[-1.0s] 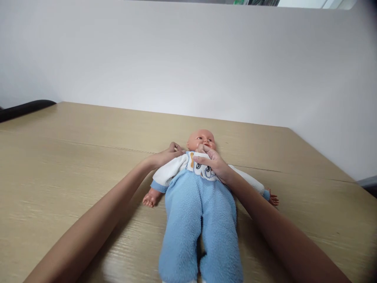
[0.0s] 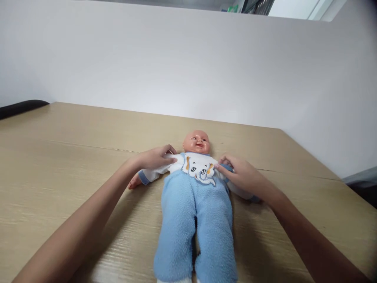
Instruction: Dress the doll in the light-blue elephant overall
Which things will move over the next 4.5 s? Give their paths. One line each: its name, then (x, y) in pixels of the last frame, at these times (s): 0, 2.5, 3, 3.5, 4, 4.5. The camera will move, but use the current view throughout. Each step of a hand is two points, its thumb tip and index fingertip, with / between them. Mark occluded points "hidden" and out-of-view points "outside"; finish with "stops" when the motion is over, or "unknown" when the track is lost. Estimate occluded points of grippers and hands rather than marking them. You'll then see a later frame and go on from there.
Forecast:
baby doll in white top: (197, 175) (195, 182) stops
left hand: (177, 158)/(175, 154) (217, 161)/(209, 165) (214, 159)/(207, 162) (208, 159)/(207, 156) (212, 162)/(210, 159) (219, 170)/(217, 163)

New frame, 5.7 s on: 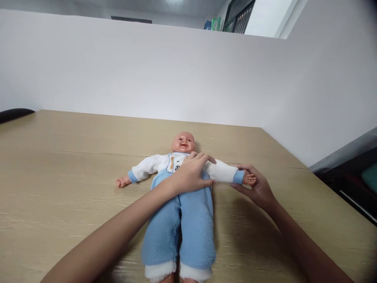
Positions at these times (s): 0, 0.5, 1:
light-blue elephant overall: (180, 207) (179, 206) (171, 205)
left hand: (214, 182)/(216, 164) (215, 169)/(211, 163) (179, 142)/(180, 141)
right hand: (229, 183)/(234, 170) (215, 187)/(213, 175) (197, 189)/(190, 179)

